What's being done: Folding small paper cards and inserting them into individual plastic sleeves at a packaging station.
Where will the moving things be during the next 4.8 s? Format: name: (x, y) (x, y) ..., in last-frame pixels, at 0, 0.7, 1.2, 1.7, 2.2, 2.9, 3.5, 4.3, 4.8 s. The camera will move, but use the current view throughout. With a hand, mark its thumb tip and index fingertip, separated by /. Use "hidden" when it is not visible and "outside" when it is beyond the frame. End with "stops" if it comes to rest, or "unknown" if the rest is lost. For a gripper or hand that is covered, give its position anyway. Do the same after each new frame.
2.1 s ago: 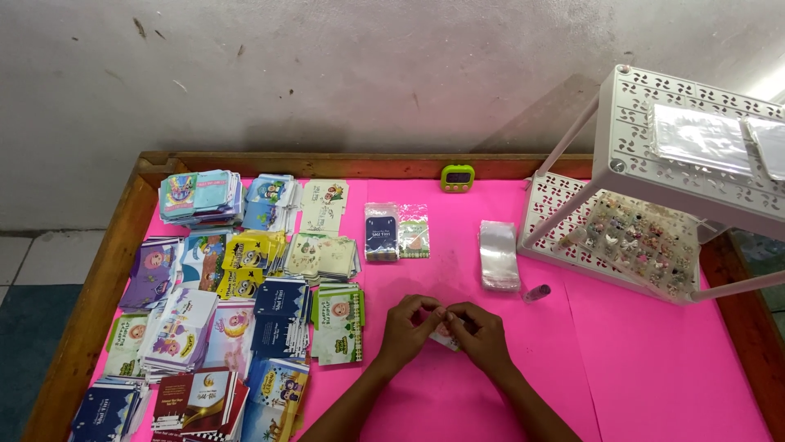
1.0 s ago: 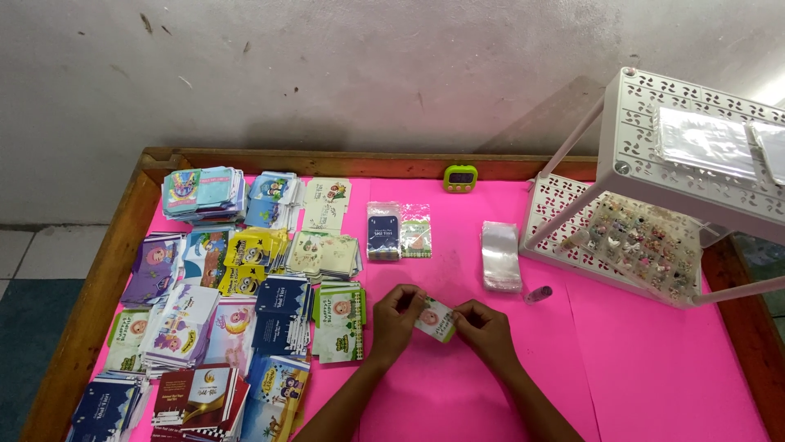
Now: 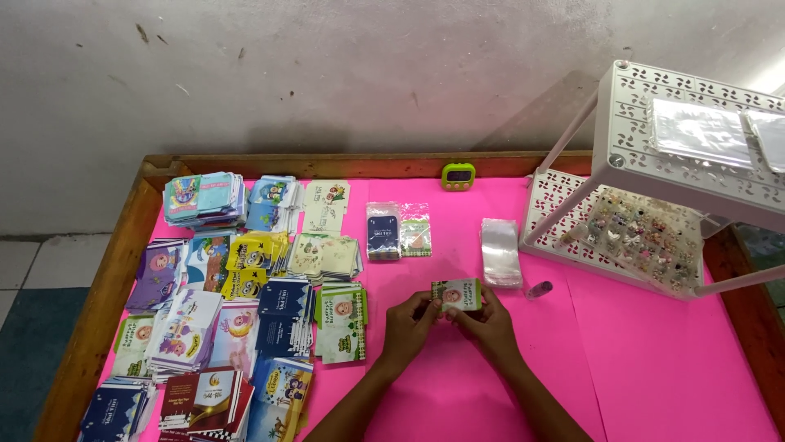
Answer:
green printed paper card: (456, 295) (452, 287) (453, 323) (457, 332) (459, 337) (438, 320) (457, 318) stops
clear plastic sleeve: (499, 252) (499, 252) (499, 252) (499, 252) (499, 252) (499, 252) (500, 254) (429, 283) (429, 285)
left hand: (439, 303)/(441, 297) (435, 301)/(434, 290) (442, 314)/(443, 313) (447, 314)/(452, 304) (451, 317)/(455, 310) (424, 295)/(425, 288) (449, 317)/(449, 307) (416, 290)/(410, 273) (418, 288)/(410, 273)
right hand: (451, 313)/(461, 286) (471, 302)/(481, 282) (457, 312)/(451, 304) (454, 312)/(458, 319) (452, 312)/(458, 321) (473, 293)/(479, 282) (483, 289)/(493, 267) (462, 308)/(455, 298) (457, 311)/(459, 305)

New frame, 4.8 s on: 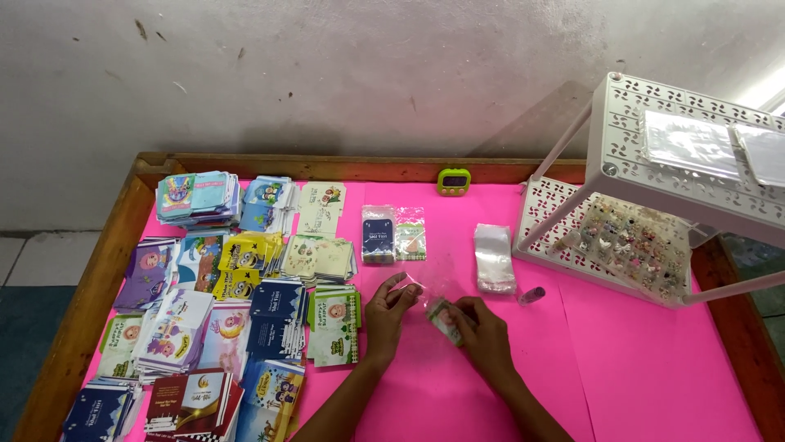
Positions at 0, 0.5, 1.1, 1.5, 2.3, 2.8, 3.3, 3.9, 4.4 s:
green printed paper card: (445, 320) (450, 310) (446, 313) (451, 313) (436, 298) stops
clear plastic sleeve: (424, 287) (423, 287) (418, 285) (416, 282) (434, 298) (445, 305) (449, 306) stops
left hand: (413, 290)/(406, 275) (415, 291)/(407, 276) (416, 294)/(411, 277) (429, 306)/(424, 287) (433, 307)/(425, 287) (423, 303)/(423, 299) (425, 305)/(426, 302) (424, 306)/(425, 297) (428, 308)/(428, 304)

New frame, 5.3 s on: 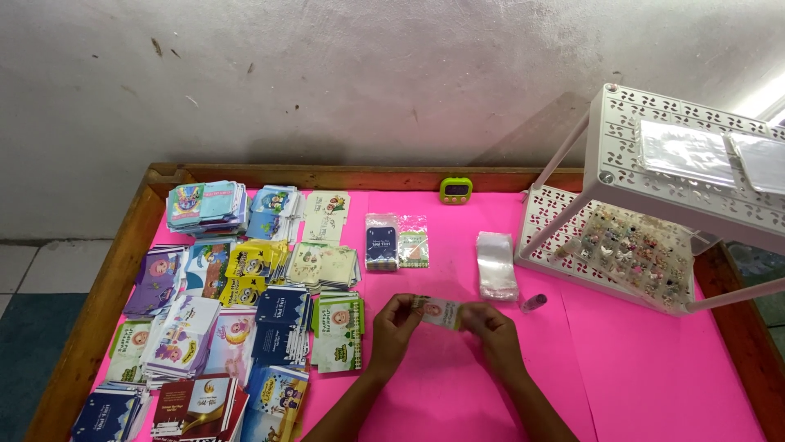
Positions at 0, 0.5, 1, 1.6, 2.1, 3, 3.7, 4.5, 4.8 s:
green printed paper card: (438, 312) (443, 305) (445, 305) (450, 314) (454, 305) (452, 305) (446, 318) (461, 325) (463, 329)
clear plastic sleeve: (448, 313) (443, 299) (446, 296) (457, 309) (461, 303) (459, 302) (451, 312) (462, 313) (464, 319)
left hand: (423, 310)/(422, 305) (439, 319)/(436, 307) (432, 315)/(433, 308) (433, 317)/(434, 307) (440, 325)/(440, 318) (438, 324)/(437, 318) (428, 314)/(431, 310) (443, 329)/(441, 331) (448, 333)/(444, 336)
right hand: (464, 314)/(459, 312) (458, 317)/(455, 313) (464, 313)/(460, 303) (473, 308)/(472, 298) (476, 306)/(479, 297) (474, 306)/(477, 297) (467, 311)/(466, 301) (447, 331)/(452, 330) (449, 331)/(449, 329)

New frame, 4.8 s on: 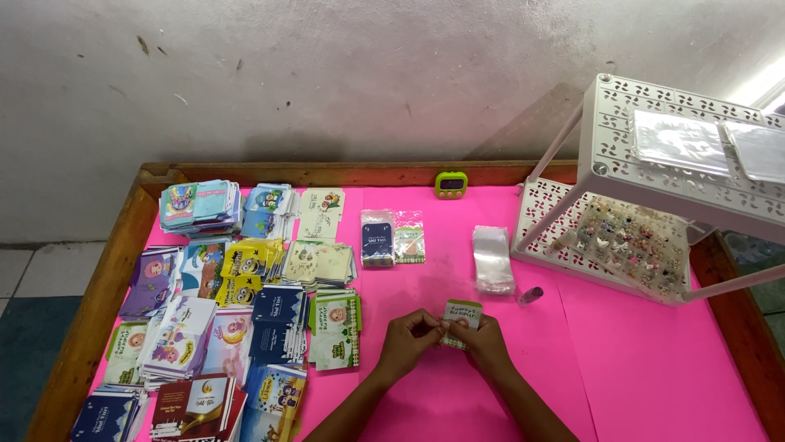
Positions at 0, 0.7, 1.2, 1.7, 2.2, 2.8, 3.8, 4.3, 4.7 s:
green printed paper card: (460, 324) (456, 306) (450, 314) (443, 314) (443, 316) (443, 315) (419, 251) (406, 244) (404, 242)
clear plastic sleeve: (461, 314) (456, 297) (453, 308) (449, 309) (449, 311) (449, 310) (419, 245) (406, 238) (404, 236)
left hand: (445, 328)/(440, 332) (440, 320)/(440, 320) (430, 314)/(433, 308) (422, 307)/(426, 303) (423, 308)/(426, 305) (424, 308)/(427, 304) (418, 305)/(413, 296) stops
right hand: (446, 326)/(446, 324) (459, 309)/(452, 302) (473, 300)/(475, 282) (463, 310)/(470, 284) (473, 301)/(471, 292) (462, 308)/(463, 298) (429, 272)/(430, 272) (406, 277)/(407, 263) (404, 283)/(400, 263)

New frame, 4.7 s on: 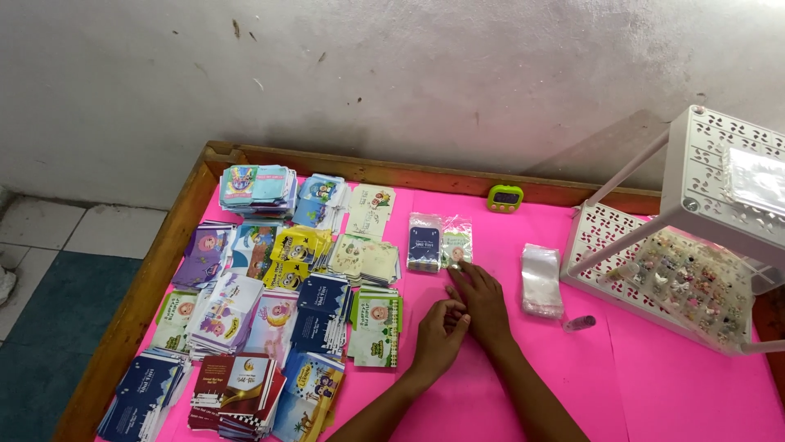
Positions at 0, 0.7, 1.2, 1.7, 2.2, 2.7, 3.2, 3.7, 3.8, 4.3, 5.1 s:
green printed paper card with white back: (375, 329) (375, 329) (375, 329) (375, 329) (375, 329) (375, 329) (375, 329) (375, 329) (375, 329) (376, 321) (464, 334)
left hand: (467, 317)/(465, 311) (467, 317)/(464, 310) (465, 315)/(461, 307) (466, 317)/(465, 310) (466, 318)/(467, 311) (466, 318)/(468, 314) (435, 308)/(429, 300) (397, 319)/(385, 318) (389, 317)/(385, 319) (395, 316)/(385, 317) (476, 350)/(478, 330)
right hand: (450, 290)/(449, 270) (448, 288)/(447, 266) (450, 286)/(445, 265) (456, 286)/(453, 261) (471, 281)/(457, 266) (464, 278)/(464, 258) (473, 304)/(475, 281) (476, 350)/(478, 324) (475, 351)/(477, 325) (475, 353)/(477, 327) (578, 320)/(585, 320)

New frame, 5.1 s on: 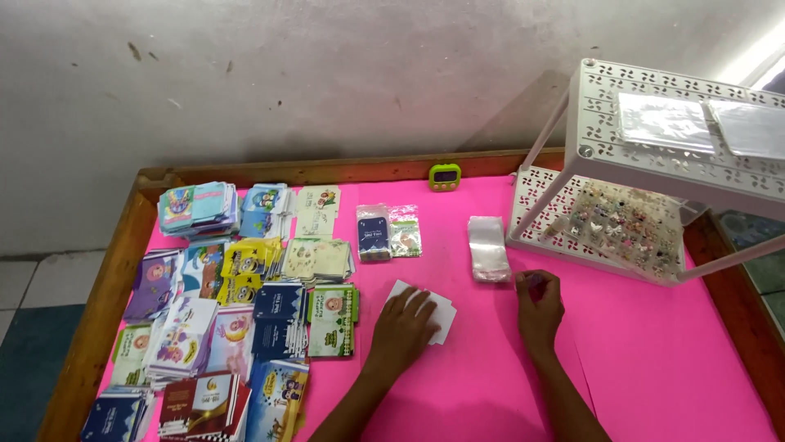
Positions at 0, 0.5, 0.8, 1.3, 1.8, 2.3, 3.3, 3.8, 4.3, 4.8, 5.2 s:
small purple glue stick: (531, 281) (458, 337) (435, 367) (468, 320) (459, 345) (470, 328) (445, 301) (466, 334) (472, 326) (463, 323) (445, 303)
right hand: (520, 278)/(527, 276) (459, 326)/(454, 306) (432, 359)/(445, 332) (458, 323)/(460, 309) (451, 344)/(451, 333) (461, 327)/(462, 321) (433, 302)/(438, 297) (456, 336)/(456, 323) (465, 328)/(463, 316) (452, 325)/(455, 315) (436, 305)/(437, 295)

